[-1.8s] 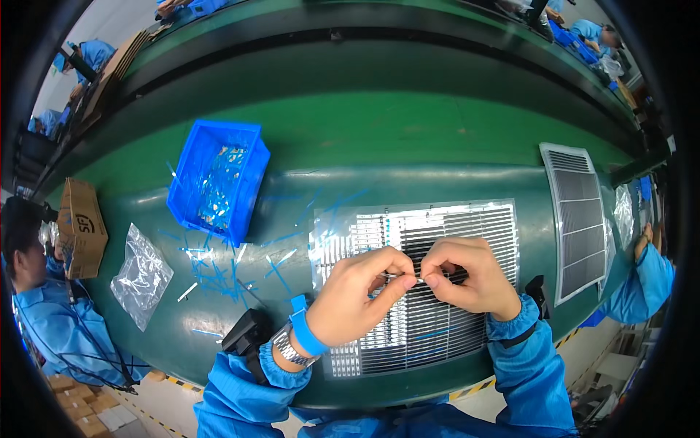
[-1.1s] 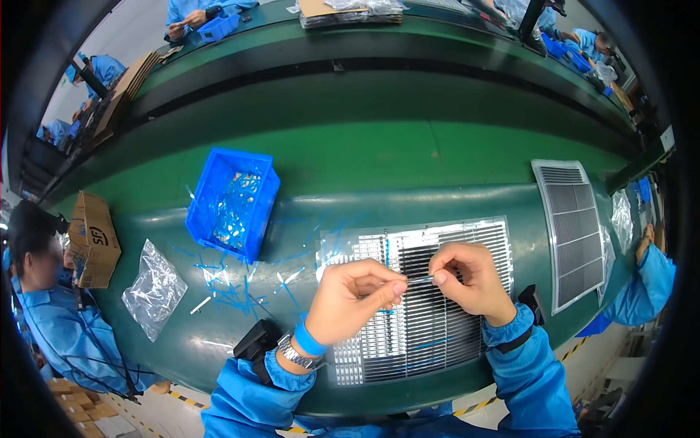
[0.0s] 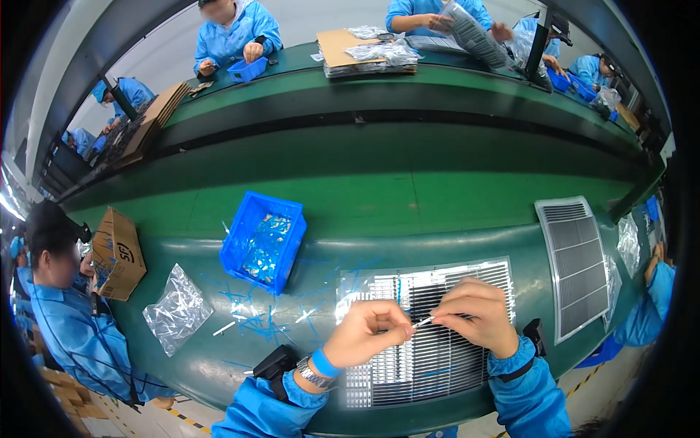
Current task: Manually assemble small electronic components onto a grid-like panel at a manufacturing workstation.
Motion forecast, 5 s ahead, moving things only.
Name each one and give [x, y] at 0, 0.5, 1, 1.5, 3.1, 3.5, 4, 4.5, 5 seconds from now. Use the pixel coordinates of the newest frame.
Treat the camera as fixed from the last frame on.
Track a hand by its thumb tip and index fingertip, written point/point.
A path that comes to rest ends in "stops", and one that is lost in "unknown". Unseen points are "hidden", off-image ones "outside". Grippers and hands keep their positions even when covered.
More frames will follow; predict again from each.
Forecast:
thin white component strip: [422, 322] [436, 288] [434, 303] [433, 315] [434, 309] [430, 308] [436, 297] [423, 289] [431, 291]
left hand: [408, 331]/[409, 329] [270, 254]/[265, 234] [383, 323]/[391, 307] [389, 336]/[397, 320] [284, 268]/[280, 234] [381, 321]/[391, 304] [379, 403]/[387, 405] outside outside
right hand: [432, 323]/[434, 310] [454, 288]/[456, 284] [456, 301]/[456, 294] [453, 316]/[452, 307] [459, 310]/[460, 303] [452, 307]/[452, 300] [456, 298]/[456, 292] [444, 293]/[442, 286] [443, 294]/[441, 287]

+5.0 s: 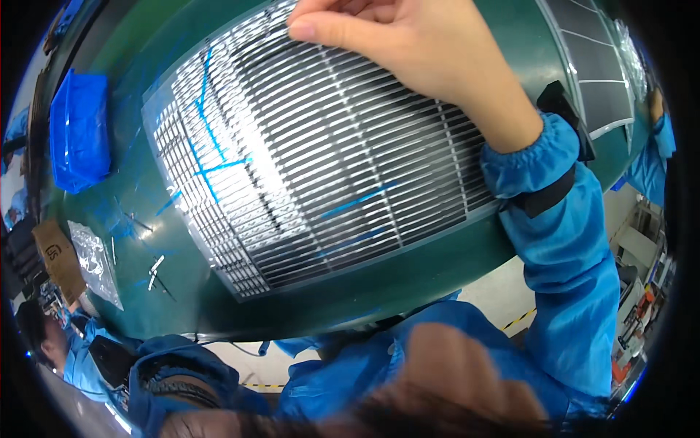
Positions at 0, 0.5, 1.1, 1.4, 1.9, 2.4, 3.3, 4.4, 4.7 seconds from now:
thin white component strip: [266, 39] [295, 56] [301, 47] [304, 55] [299, 58] [277, 49] [284, 51] [290, 49] [293, 39]
left hand: [423, 398]/[424, 421] [234, 115]/[227, 101] [258, 137]/[253, 99] [258, 129]/[246, 78] [256, 131]/[243, 77] [257, 129]/[245, 77] [263, 145]/[268, 81] [275, 136]/[292, 66] [272, 139]/[292, 69]
right hand: [291, 31]/[296, 26] [342, 45]/[343, 39] [354, 43]/[347, 24] [355, 55]/[351, 35] [354, 56]/[347, 36] [354, 58]/[354, 38] [348, 57]/[332, 34] [337, 55]/[321, 32] [360, 38]/[325, 21]

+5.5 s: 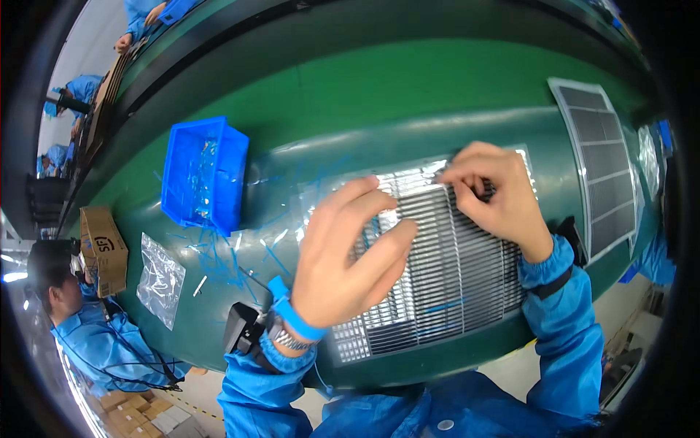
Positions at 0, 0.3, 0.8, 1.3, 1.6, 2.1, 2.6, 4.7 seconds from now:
left hand: [394, 246]/[411, 229] [487, 408]/[510, 407] [496, 436]/[515, 434] outside/[527, 437] outside outside [292, 425]/[289, 401] unknown
right hand: [462, 187]/[447, 179] [455, 173]/[439, 161] [444, 175]/[436, 165] [425, 168]/[419, 154] [428, 173]/[417, 165] [431, 181]/[424, 172] [453, 185]/[446, 176] unknown

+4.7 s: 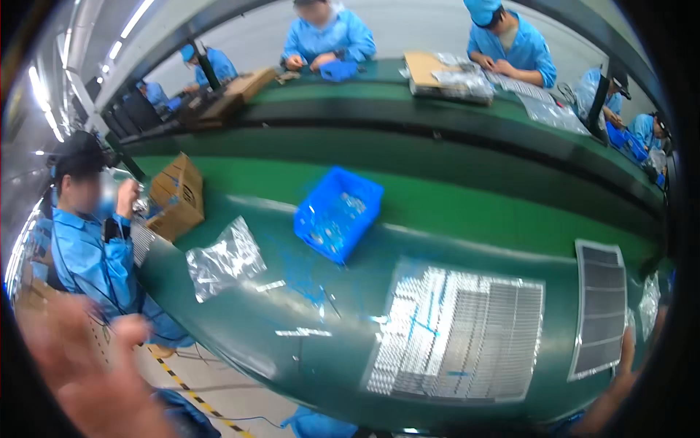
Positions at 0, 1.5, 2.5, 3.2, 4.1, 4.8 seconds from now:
thin white component strip: [314, 332] [336, 323] [464, 339] [468, 341] [472, 346] [473, 338]
right hand: [587, 376]/[642, 302] [527, 300]/[541, 262] [468, 338]/[469, 332] [474, 339]/[474, 332] [473, 344]/[473, 336] [475, 342]/[482, 326]

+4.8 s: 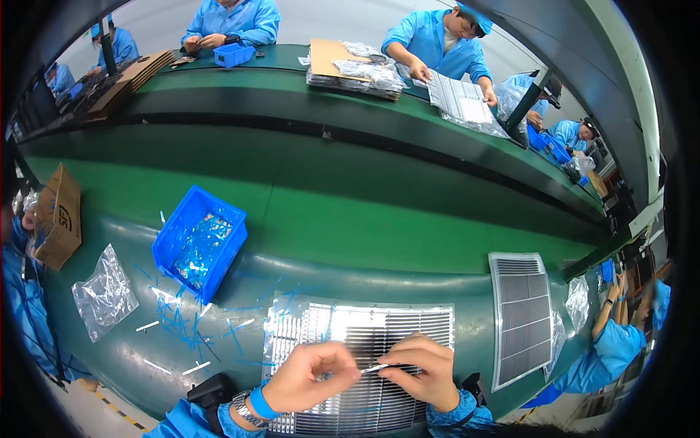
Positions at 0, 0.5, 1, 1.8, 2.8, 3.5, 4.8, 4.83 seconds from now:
thin white component strip: [373, 369] [373, 365] [409, 312] [404, 330] [403, 329] [397, 322] [403, 317] [403, 316]
left hand: [357, 376]/[354, 375] [358, 372]/[354, 370] [347, 356]/[334, 364] [344, 367]/[315, 379] [340, 374]/[329, 380] [380, 356]/[384, 326] [394, 359]/[399, 319] [393, 359]/[398, 320]
right hand: [376, 374]/[381, 359] [383, 366]/[385, 359] [429, 315]/[430, 307] [420, 331]/[423, 322] [421, 331]/[422, 323] [415, 324]/[416, 316] [422, 324]/[417, 309] [422, 324]/[418, 309]

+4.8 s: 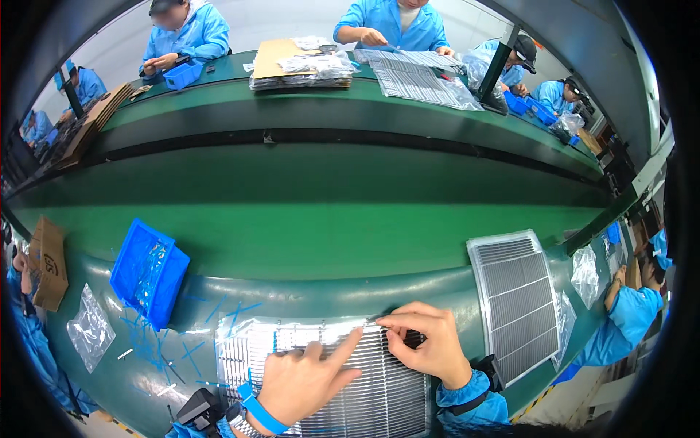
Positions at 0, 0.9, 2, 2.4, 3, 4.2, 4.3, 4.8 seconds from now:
thin white component strip: [365, 327] [359, 339] [365, 350] [360, 337] [361, 337] [363, 328] stops
left hand: [359, 374]/[359, 332] [341, 376]/[342, 345] [324, 396]/[335, 364] [341, 377]/[342, 324] [342, 373]/[340, 322] [352, 368]/[349, 333] stops
right hand: [390, 334]/[380, 319] [377, 338]/[382, 329] [379, 336]/[383, 325] [375, 337]/[383, 327] [377, 336]/[384, 328] [391, 328]/[386, 316] [391, 333]/[386, 320] [380, 349]/[377, 328]

